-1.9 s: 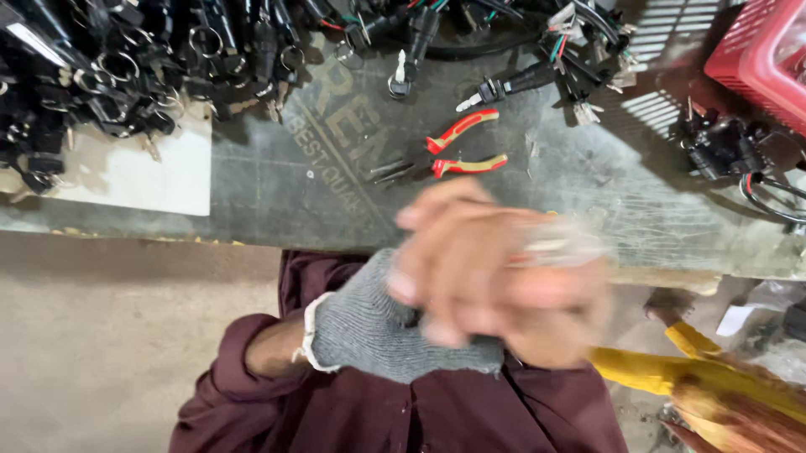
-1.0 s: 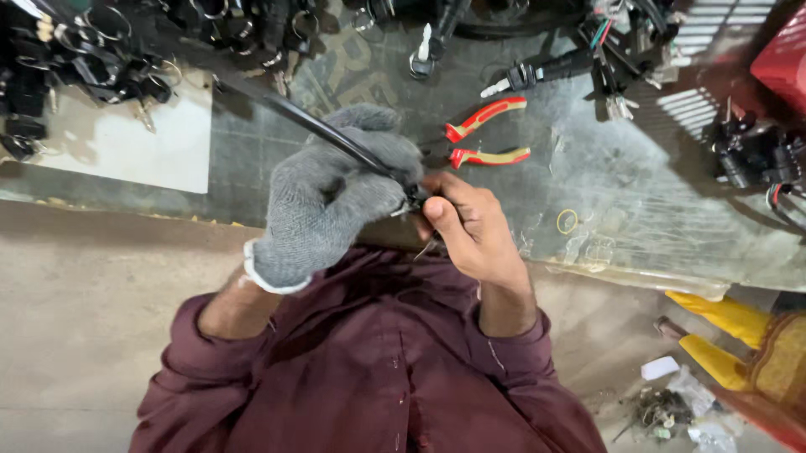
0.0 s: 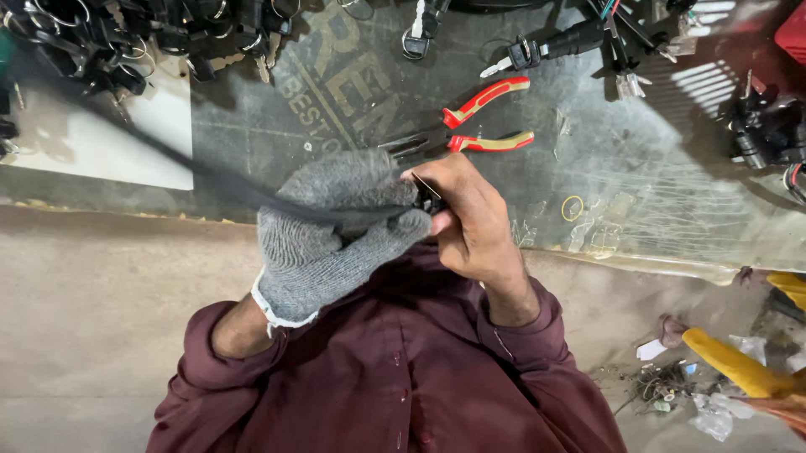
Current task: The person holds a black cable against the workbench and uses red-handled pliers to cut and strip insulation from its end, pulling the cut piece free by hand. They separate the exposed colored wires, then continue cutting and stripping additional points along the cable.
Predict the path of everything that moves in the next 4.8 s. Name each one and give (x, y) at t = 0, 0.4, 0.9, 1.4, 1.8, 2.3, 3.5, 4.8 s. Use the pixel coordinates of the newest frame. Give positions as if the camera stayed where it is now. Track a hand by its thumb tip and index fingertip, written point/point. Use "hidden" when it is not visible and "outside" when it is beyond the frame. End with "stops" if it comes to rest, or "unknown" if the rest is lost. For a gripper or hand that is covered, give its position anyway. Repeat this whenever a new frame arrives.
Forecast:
red-handled pliers: (456, 130) (456, 130) (456, 130) (456, 130) (456, 130) (456, 130) (433, 183) (424, 201)
key switch with black cable: (321, 216) (320, 155) (320, 144) (372, 131) (301, 267) (368, 101) (431, 171) (471, 212)
left hand: (420, 222)/(398, 195) (415, 203)/(399, 160) (410, 197)/(398, 154) (424, 226)/(436, 172) (405, 287)/(419, 246) (385, 166)/(394, 119) (399, 259)/(379, 150) (410, 282)/(424, 192)
right hand: (421, 214)/(419, 174) (430, 200)/(425, 164) (416, 191)/(418, 158) (427, 203)/(427, 181) (419, 266)/(383, 240) (400, 224)/(445, 138) (393, 185)/(421, 160) (382, 202)/(415, 183)

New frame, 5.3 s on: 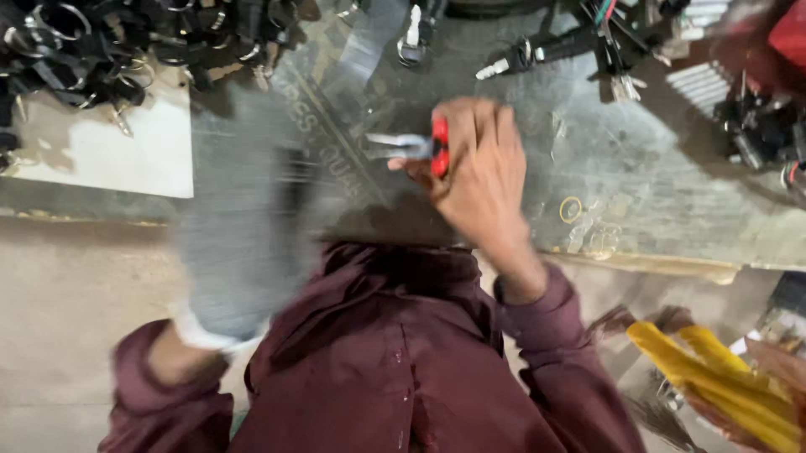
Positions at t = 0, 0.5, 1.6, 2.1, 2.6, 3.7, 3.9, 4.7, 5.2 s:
red-handled pliers: (437, 146) (454, 128) stops
key switch with black cable: hidden hidden (368, 231) (529, 300) (377, 108) (440, 113) (436, 107) (418, 118) (372, 102)
left hand: (335, 172)/(289, 116) (352, 133)/(301, 26) (319, 210)/(319, 196) (491, 327)/(491, 305) (368, 177)/(393, 151) (410, 214)/(393, 139) (416, 200)/(395, 122) (410, 201)/(422, 185) (362, 156)/(370, 137)
right hand: (412, 172)/(445, 121) (576, 22)/(552, 10) (362, 232)/(380, 219) outside/(665, 299) (442, 162)/(417, 114) (430, 198)/(423, 166) (428, 195)/(412, 185) (422, 210)/(415, 160) (435, 159)/(473, 115)

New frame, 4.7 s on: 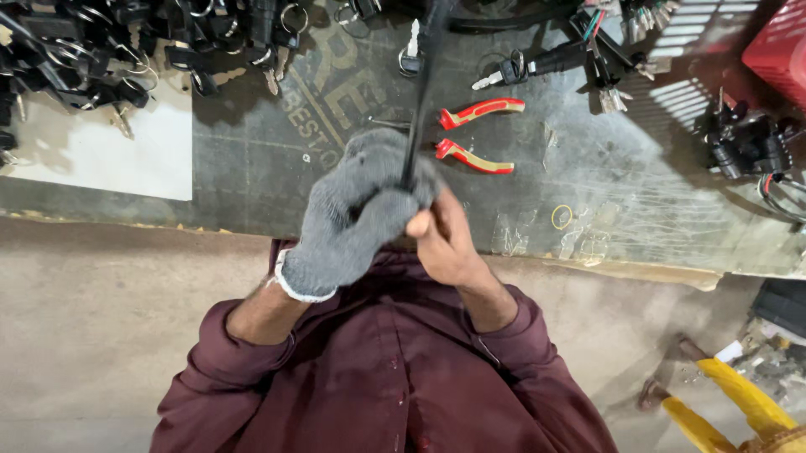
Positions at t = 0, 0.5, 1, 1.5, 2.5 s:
red-handled pliers: (451, 133) (450, 142) (434, 186) (427, 197) (428, 225)
key switch with black cable: (416, 126) (372, 110) (464, 166) (435, 163) (442, 156)
left hand: (409, 205)/(420, 190) (361, 161)/(369, 144) (381, 220)/(380, 165) (407, 258)/(389, 157) (377, 233)/(390, 175)
right hand: (418, 216)/(411, 167) (431, 167)/(467, 125) (405, 186)/(423, 164) (411, 200)/(411, 171) (400, 240)/(428, 212)

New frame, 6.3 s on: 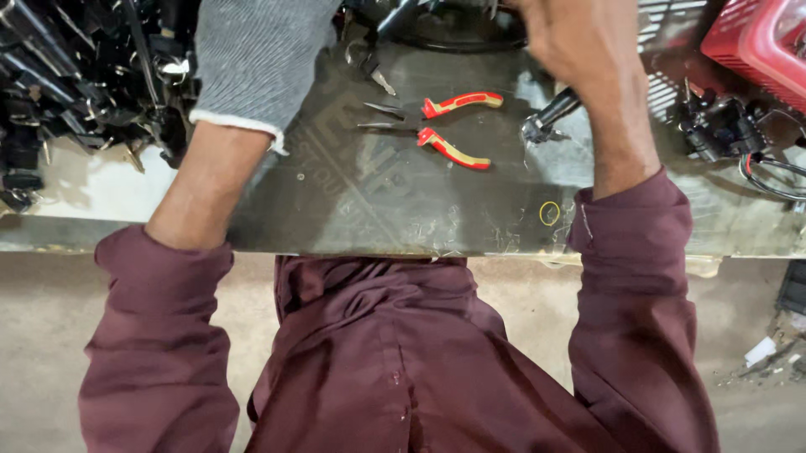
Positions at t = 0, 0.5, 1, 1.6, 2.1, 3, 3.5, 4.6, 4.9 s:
key switch with black cable: hidden (450, 53) (369, 77) (359, 244) (385, 212) (351, 151) (304, 215) (333, 164) (439, 142)
left hand: (312, 26)/(319, 10) (368, 80)/(353, 60) (248, 205)/(270, 178) (341, 204)/(365, 177) (404, 285)/(403, 230) (369, 182)/(377, 158) (389, 213)/(363, 178) (400, 237)/(414, 196) (424, 227)/(430, 207)

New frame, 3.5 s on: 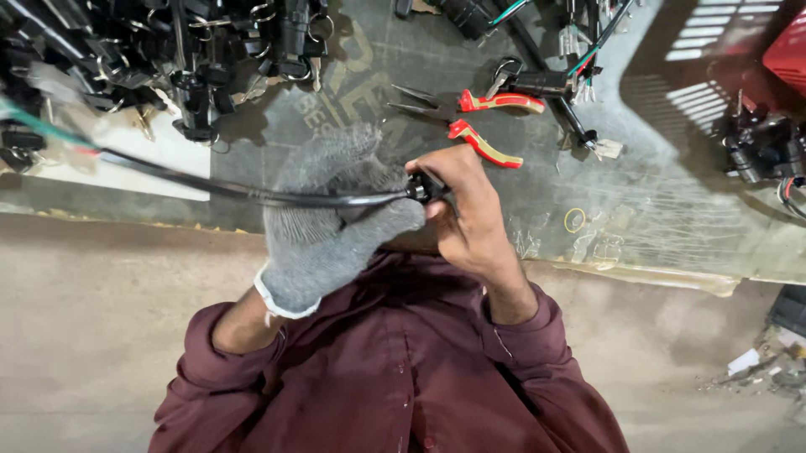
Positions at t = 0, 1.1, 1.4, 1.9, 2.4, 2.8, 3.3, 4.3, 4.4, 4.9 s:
red-handled pliers: (463, 116) (463, 116) (463, 116) (467, 119) (500, 201) (454, 189) (455, 185) (439, 212) (443, 204) (434, 176)
key switch with black cable: (321, 200) (357, 149) (470, 135) (412, 50) (501, 106) (481, 128) (473, 143) (469, 142) (469, 143) (435, 139)
left hand: (412, 207)/(388, 167) (422, 235)/(441, 193) (450, 227)/(457, 206) (404, 154)/(418, 128) (428, 191)/(442, 158) (398, 203)/(411, 151) (407, 231)/(426, 158) (388, 226)/(395, 155) (406, 238)/(398, 151) (394, 199)/(386, 117)
right hand: (427, 198)/(423, 167) (432, 224)/(396, 178) (444, 219)/(416, 177) (439, 155)/(485, 101) (491, 182)/(463, 163) (429, 177)/(433, 149) (419, 181)/(442, 166) (410, 225)/(435, 193) (412, 197)/(438, 185) (393, 171)/(442, 154)

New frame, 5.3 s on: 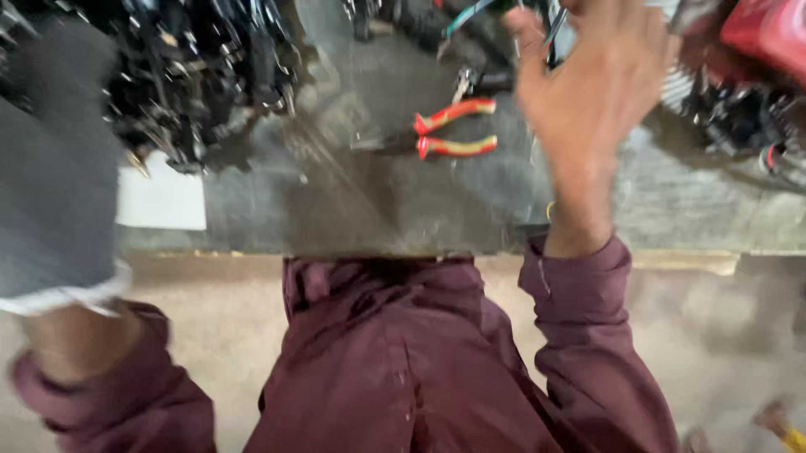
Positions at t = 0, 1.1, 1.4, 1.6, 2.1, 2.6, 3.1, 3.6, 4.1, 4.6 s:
key switch with black cable: (497, 82) (597, 206) (412, 260) (368, 231) (529, 289) (380, 124) (316, 200) (334, 170) (343, 229) (386, 109)
right hand: (499, 48)/(548, 33) (569, 235)/(513, 252) (415, 279)/(423, 278) (379, 232)/(400, 230) (778, 290)/(639, 317) (412, 196)/(381, 150) (421, 204)/(410, 161) (424, 205)/(412, 180) (417, 247)/(384, 221) (411, 202)/(430, 149)

